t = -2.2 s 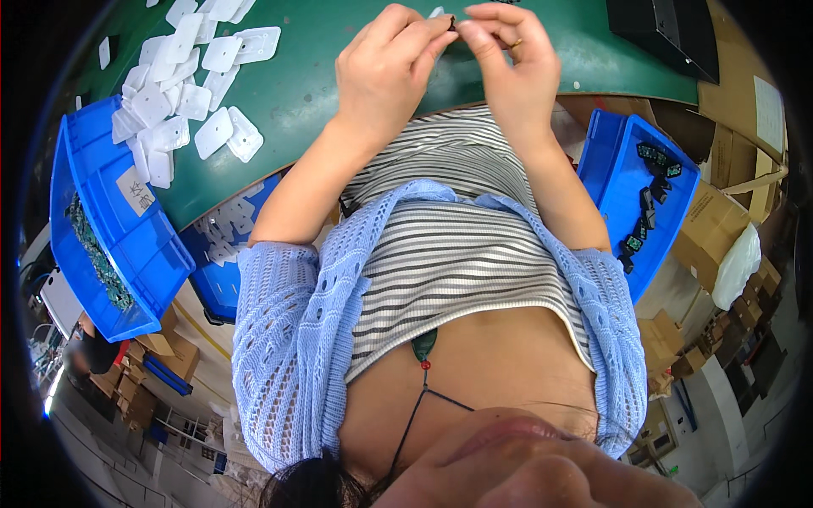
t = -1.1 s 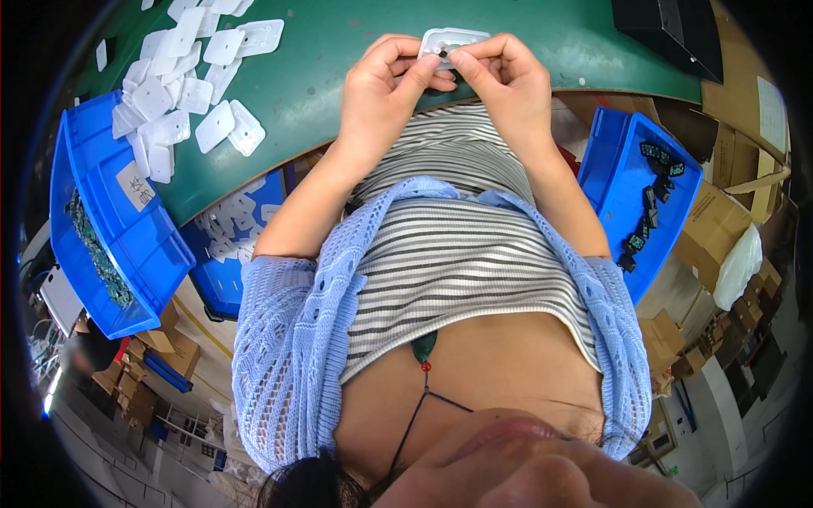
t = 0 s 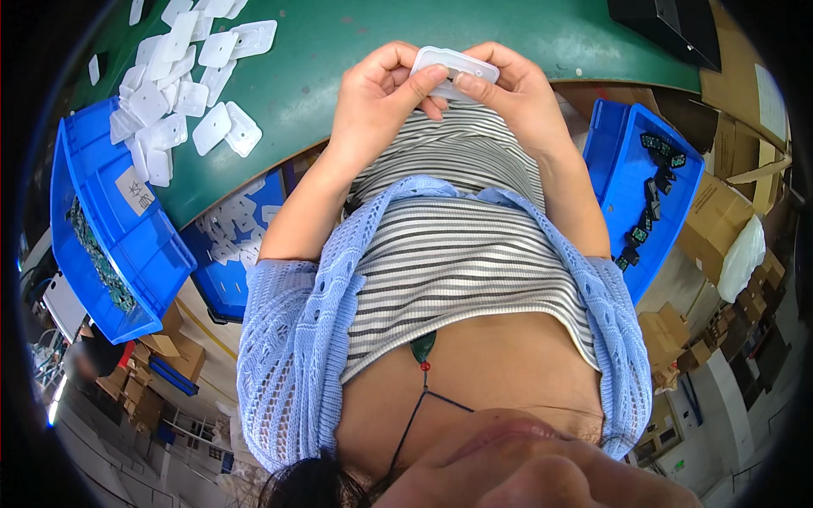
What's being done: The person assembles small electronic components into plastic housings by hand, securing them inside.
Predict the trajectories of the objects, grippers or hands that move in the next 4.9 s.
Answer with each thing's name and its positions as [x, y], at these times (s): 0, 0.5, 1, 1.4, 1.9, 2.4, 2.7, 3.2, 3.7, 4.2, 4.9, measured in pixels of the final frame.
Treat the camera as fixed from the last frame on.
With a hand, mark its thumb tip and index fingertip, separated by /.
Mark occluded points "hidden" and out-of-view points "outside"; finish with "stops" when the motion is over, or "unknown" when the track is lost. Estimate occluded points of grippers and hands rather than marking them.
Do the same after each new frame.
white plastic cover: [455, 72] [518, 64] [344, 7] [346, 8] [346, 8] [346, 8] [346, 8] [362, 18] [380, 35] [401, 39] [396, 40]
black housing with circuit board: hidden hidden hidden hidden hidden hidden [627, 171] [610, 27] outside [493, 32] hidden
small black plastic button piece: [451, 75] [350, 25] [277, 5] [276, 9] [276, 9] [304, 11] [322, 13] [359, 19] [378, 39] [407, 40] [402, 41]
left hand: [441, 69]/[440, 68] [424, 54]/[431, 43] outside outside/[238, 0] outside/[243, 2] [274, 6]/[240, 0] [342, 4]/outside [367, 34]/outside [378, 58]/[364, 13] [404, 56]/[395, 13] [398, 57]/[387, 16]
right hand: [453, 78]/[456, 70] [459, 67]/[466, 55] [622, 200]/[626, 207] [566, 155]/[583, 154] [571, 175]/[586, 172] [620, 189]/[618, 186] [666, 151]/[670, 131] outside outside [496, 51]/[484, 17] [431, 38]/[429, 29]

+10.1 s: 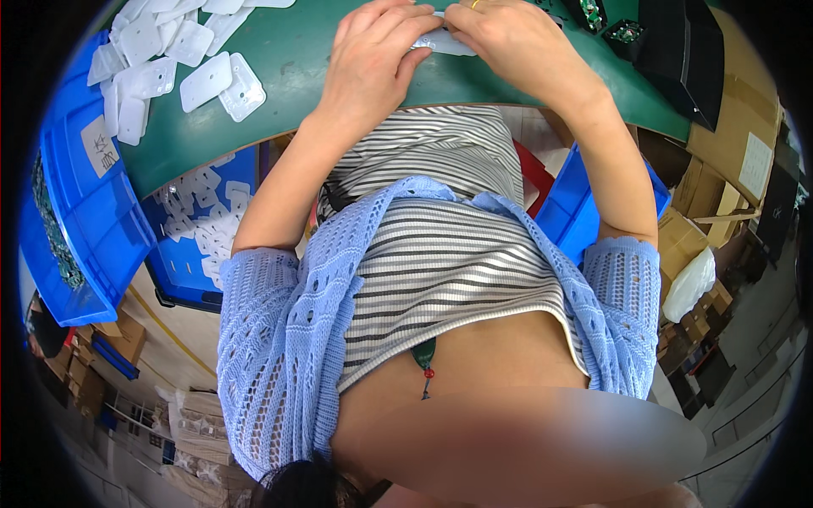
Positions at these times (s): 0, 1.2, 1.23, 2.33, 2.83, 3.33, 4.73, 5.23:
black housing with circuit board: hidden [515, 22] [517, 20] [438, 35] hidden hidden hidden hidden
right hand: [464, 32]/[462, 23] [524, 43]/[539, 3] [522, 42]/[537, 4] [467, 44]/[452, 11] [529, 32]/[529, 15] outside [478, 32]/[481, 31] [482, 44]/[482, 43]

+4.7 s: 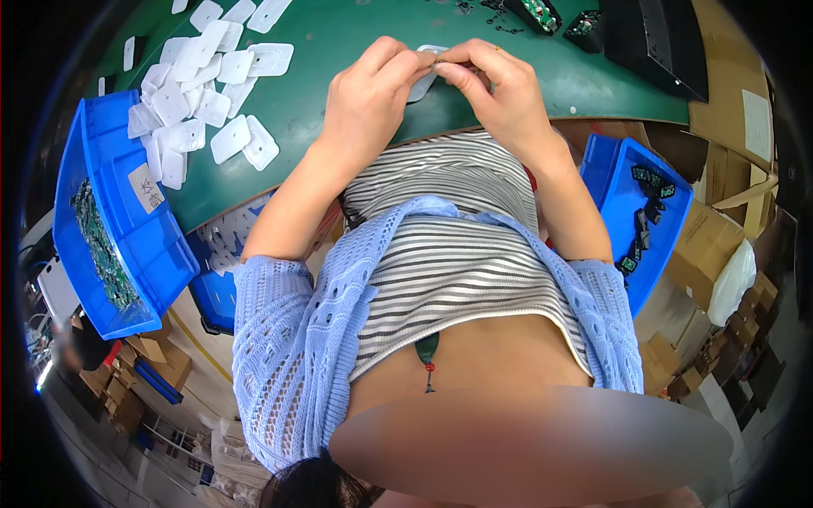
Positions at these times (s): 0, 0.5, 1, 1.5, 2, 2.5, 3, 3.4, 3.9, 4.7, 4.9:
white plastic cover: [424, 75] [433, 66] [435, 73] [438, 84] [448, 77] [396, 73] [433, 73] hidden hidden hidden hidden
black housing with circuit board: [535, 13] [535, 13] [535, 13] [535, 13] [535, 13] [564, 22] [501, 68] [426, 72] [431, 77] hidden hidden
small black plastic button piece: [434, 63] [442, 64] [432, 78] [436, 77] [439, 75] [398, 69] [439, 72] hidden hidden hidden hidden
left hand: [422, 68]/[433, 56] [424, 70]/[421, 44] [431, 87]/[426, 80] [422, 89]/[423, 86] [418, 72]/[425, 58] [397, 56]/[368, 27] [413, 76]/[429, 40] [394, 76]/[417, 48] [384, 81]/[426, 56] [404, 11]/[405, 1] outside
right hand: [440, 66]/[445, 64] [449, 76]/[452, 75] [442, 79]/[447, 79] [446, 83]/[463, 57] [443, 85]/[458, 77] [536, 17]/outside [503, 82]/[506, 51] [434, 81]/[425, 53] [443, 91]/[435, 64] [525, 36]/[535, 10] [564, 41]/[568, 27]

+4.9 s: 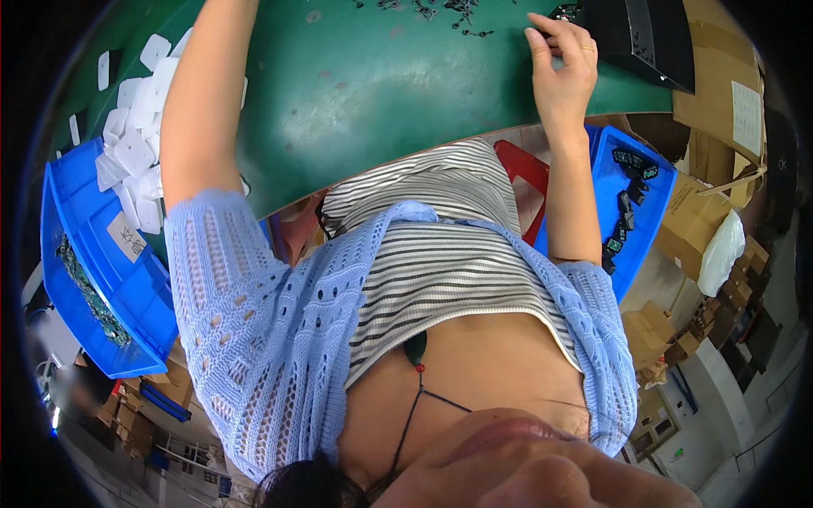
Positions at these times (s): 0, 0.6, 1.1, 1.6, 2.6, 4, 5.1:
white plastic cover: [224, 93] [224, 93] [224, 93] [230, 73] [401, 71] [413, 79] [420, 93]
small black plastic button piece: hidden hidden hidden [446, 20] [417, 78] [402, 92] [407, 93]
left hand: outside outside [204, 77]/[199, 63] [232, 79]/[229, 63] [405, 86]/[412, 76] [390, 95]/[396, 83] [393, 104]/[398, 84]
right hand: [531, 30]/[536, 15] outside outside [449, 24]/[449, 11] [420, 86]/[424, 64] [414, 96]/[428, 93] [417, 99]/[427, 81]

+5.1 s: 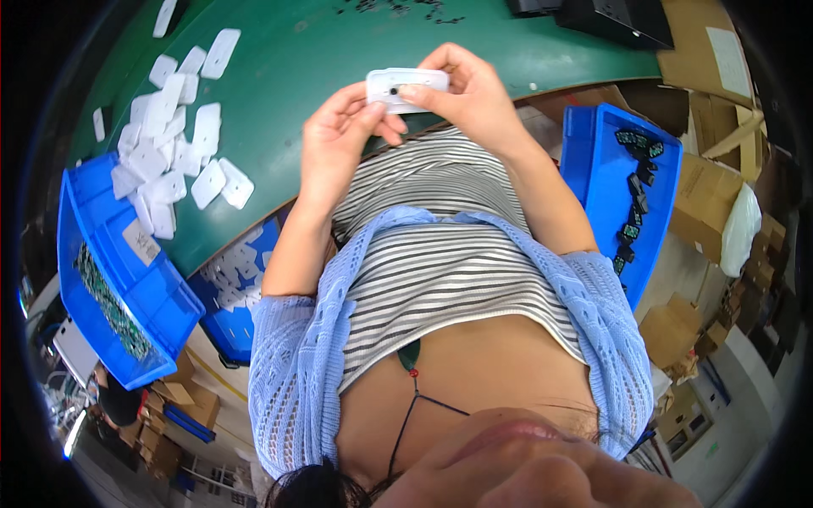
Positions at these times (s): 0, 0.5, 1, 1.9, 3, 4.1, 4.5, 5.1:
white plastic cover: [406, 89] [310, 90] [365, 66] [367, 74] hidden hidden hidden hidden
white plastic cover: [220, 53] [220, 53] [220, 53] [220, 53] [220, 53] [220, 53] [218, 54] [324, 61]
black housing with circuit board: [533, 6] [521, 31] [508, 56] [383, 76] [371, 75] hidden hidden hidden
small black plastic button piece: [395, 90] [305, 85] [367, 63] hidden hidden hidden hidden hidden
left hand: [382, 101]/[386, 84] [297, 67]/[289, 59] [351, 92]/[348, 52] [342, 88]/[353, 51] [328, 104]/[355, 64] outside [223, 57]/[206, 49] [326, 58]/[338, 31]
right hand: [404, 94]/[413, 77] [515, 10]/outside [493, 59]/[508, 35] [400, 90]/[394, 62] [402, 77]/[364, 66] [493, 57]/[484, 48] [464, 33]/[466, 23] [452, 17]/[458, 13]

